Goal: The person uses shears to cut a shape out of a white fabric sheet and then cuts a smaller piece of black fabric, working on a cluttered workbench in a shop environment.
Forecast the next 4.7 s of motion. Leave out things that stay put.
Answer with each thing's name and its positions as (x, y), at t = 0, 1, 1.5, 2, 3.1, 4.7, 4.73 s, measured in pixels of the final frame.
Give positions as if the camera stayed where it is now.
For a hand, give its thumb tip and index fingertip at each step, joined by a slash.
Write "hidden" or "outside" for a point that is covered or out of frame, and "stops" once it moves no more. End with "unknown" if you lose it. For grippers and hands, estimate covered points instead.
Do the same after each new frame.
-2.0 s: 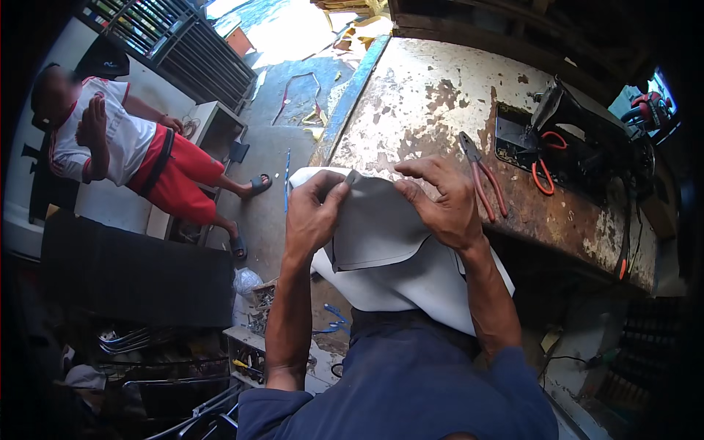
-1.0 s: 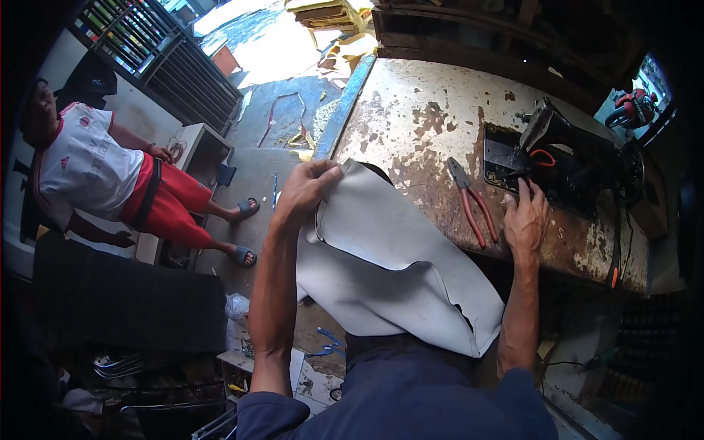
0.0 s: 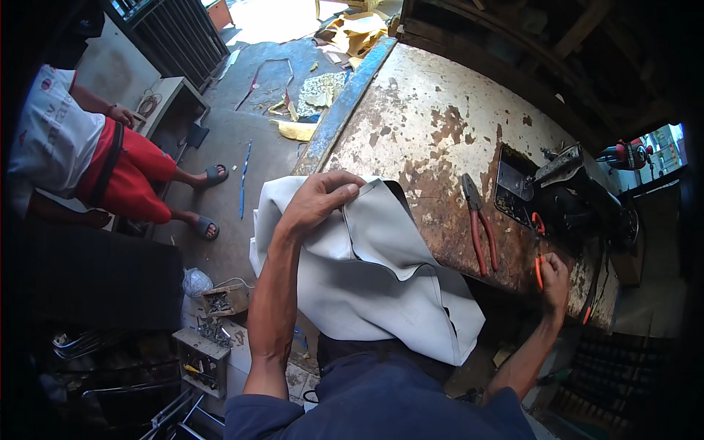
white and black fabric sheet: (368, 267) (353, 272) (349, 271) (349, 271) (301, 260) (333, 315) (333, 315)
orange-handled shears: (539, 242) (400, 250) (398, 243) (400, 243) (338, 263) (362, 335) (362, 335)
left hand: (357, 190)/(363, 188) (362, 191)/(365, 197) (364, 191)/(366, 199) (364, 190)/(366, 198) (343, 289)/(324, 280) (303, 288)/(308, 289) (303, 288)/(308, 288)
right hand: (541, 261)/(540, 268) (395, 252)/(390, 243) (396, 246)/(388, 241) (399, 245)/(388, 241) (337, 270)/(336, 243) (355, 333)/(364, 315) (355, 332)/(363, 314)

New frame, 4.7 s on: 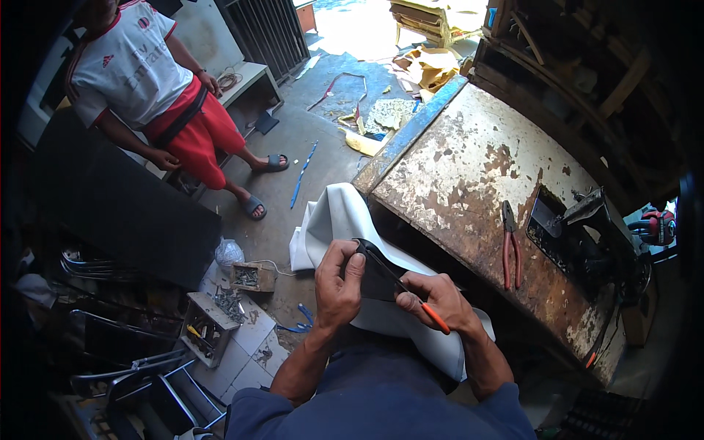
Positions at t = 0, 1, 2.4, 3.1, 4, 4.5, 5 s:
white and black fabric sheet: (376, 284) (372, 282) (381, 296) (374, 290) (364, 294) (378, 304) (361, 288)
orange-handled shears: (407, 290) (402, 287) (400, 257) (405, 249) (392, 287) (390, 266) (402, 284)
left hand: (358, 253)/(362, 255) (354, 252)/(357, 256) (368, 272)/(366, 275) (357, 269)/(351, 275) (356, 273)/(344, 280) (361, 290)/(351, 296) (332, 280)/(340, 283)
right hand: (393, 301)/(400, 295) (385, 297)/(393, 291) (383, 256)/(385, 234) (387, 254)/(395, 237) (368, 293)/(386, 295) (370, 274)/(385, 259) (375, 291)/(392, 277)

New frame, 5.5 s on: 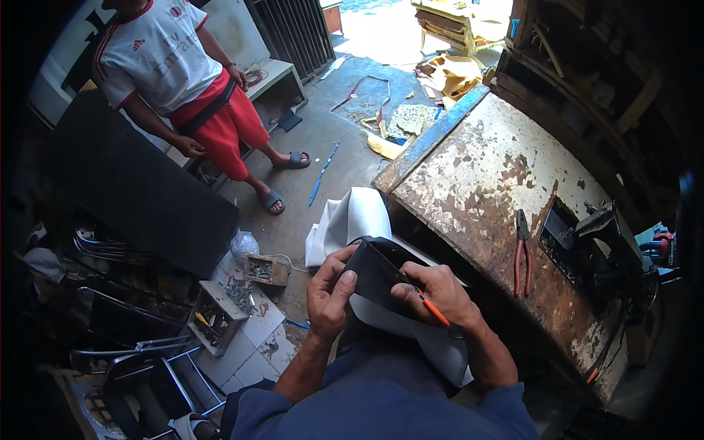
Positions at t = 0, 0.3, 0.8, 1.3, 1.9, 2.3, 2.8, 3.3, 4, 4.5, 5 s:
white and black fabric sheet: (374, 280) (374, 280) (380, 295) (387, 288) (360, 284) (361, 285) (359, 288) (373, 299) (375, 291) (383, 289) (376, 288)
orange-handled shears: (409, 284) (409, 283) (395, 270) (430, 205) (396, 287) (394, 281) (384, 275) (379, 263) (384, 242) (398, 229) (413, 288)
left hand: (349, 273)/(358, 271) (350, 273)/(358, 275) (362, 286)/(356, 293) (343, 296)/(337, 302) (326, 285)/(329, 290) (328, 286)/(331, 290) (342, 296)/(328, 301) (349, 313)/(333, 312) (356, 270)/(343, 260) (357, 272)/(360, 268) (359, 263)/(362, 262)
right hand: (389, 292)/(406, 287) (387, 291)/(403, 286) (377, 271)/(391, 278) (412, 206)/(425, 211) (373, 294)/(396, 292) (370, 286)/(392, 288) (355, 274)/(378, 282) (359, 271)/(370, 248) (358, 252)/(369, 242) (375, 247)/(386, 246) (394, 302)/(407, 295)

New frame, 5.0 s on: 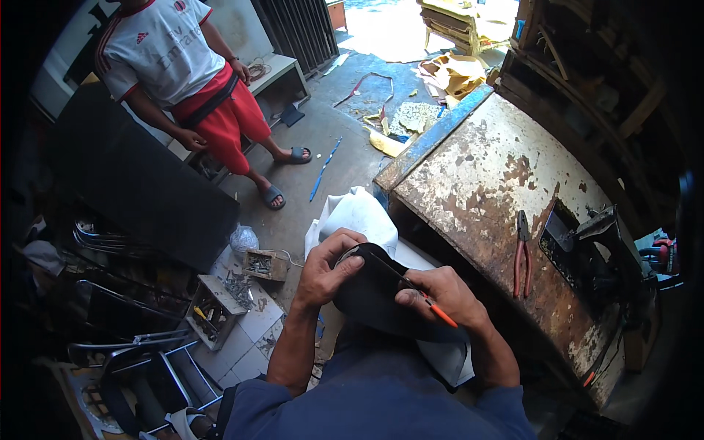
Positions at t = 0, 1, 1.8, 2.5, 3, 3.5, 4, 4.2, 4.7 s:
white and black fabric sheet: (376, 286) (378, 307) (399, 286) (406, 282) (403, 287) (398, 288) (402, 288) (400, 282) (407, 280)
orange-handled shears: (414, 287) (398, 283) (523, 242) stops
left hand: (360, 261)/(363, 259) (378, 280)/(380, 271) (375, 262)/(378, 261) (388, 268)/(393, 258) (390, 285)/(396, 284) (380, 285)/(389, 284) (387, 273)/(391, 264) (386, 260)/(391, 263) (387, 256)/(395, 257)
right hand: (394, 301)/(407, 293) (380, 285)/(397, 286) (521, 241)/(539, 229) (440, 278)/(439, 267) (414, 278)/(415, 269) (409, 280)/(414, 273) (419, 267)/(419, 255) (419, 255)/(420, 235) (433, 256)/(441, 232)

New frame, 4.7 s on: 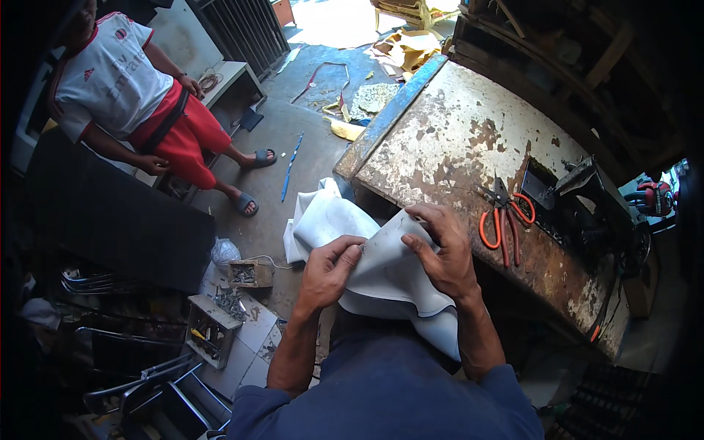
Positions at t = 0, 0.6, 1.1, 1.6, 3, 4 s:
left hand: (358, 247)/(368, 245) (356, 261)/(360, 257) (353, 264)/(360, 259) (353, 267)/(360, 261) (358, 269)/(371, 261) (357, 271)/(371, 259)
right hand: (405, 239)/(408, 213) (438, 213)/(443, 203) (413, 231)/(414, 223) (404, 237)/(401, 232) stops

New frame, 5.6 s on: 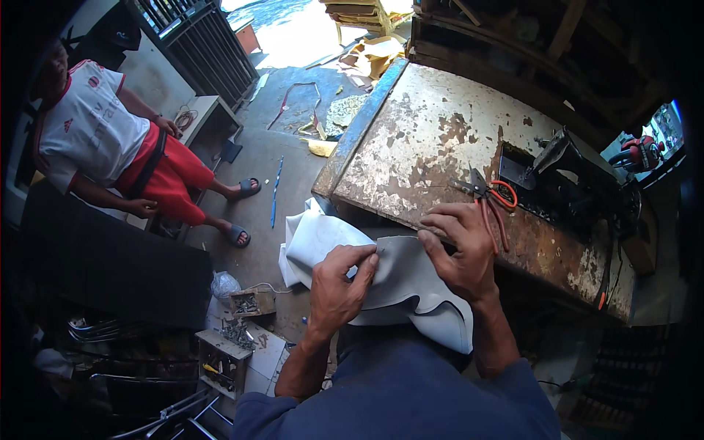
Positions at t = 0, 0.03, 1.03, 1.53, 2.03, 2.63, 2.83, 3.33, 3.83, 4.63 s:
white and black fabric sheet: (391, 277) (391, 277) (394, 276) (386, 289) (391, 288) (380, 280) (382, 283) (367, 292) (365, 285) (361, 291)
left hand: (375, 259)/(373, 249) (375, 260)/(374, 249) (377, 262)/(377, 251) (374, 271)/(380, 262) (375, 283)/(379, 274) (363, 286)/(357, 274) (359, 283)/(354, 276) (331, 279)/(315, 265) (324, 264)/(315, 252) (310, 274)/(301, 262)
right hand: (438, 225)/(445, 219) (426, 233)/(433, 227) (430, 227)/(433, 216) (399, 277)/(400, 268) (416, 259)/(418, 256) (400, 250)/(390, 242) (397, 266)/(393, 255) (383, 260)/(380, 252) (365, 231)/(366, 228) (353, 254)/(359, 240)

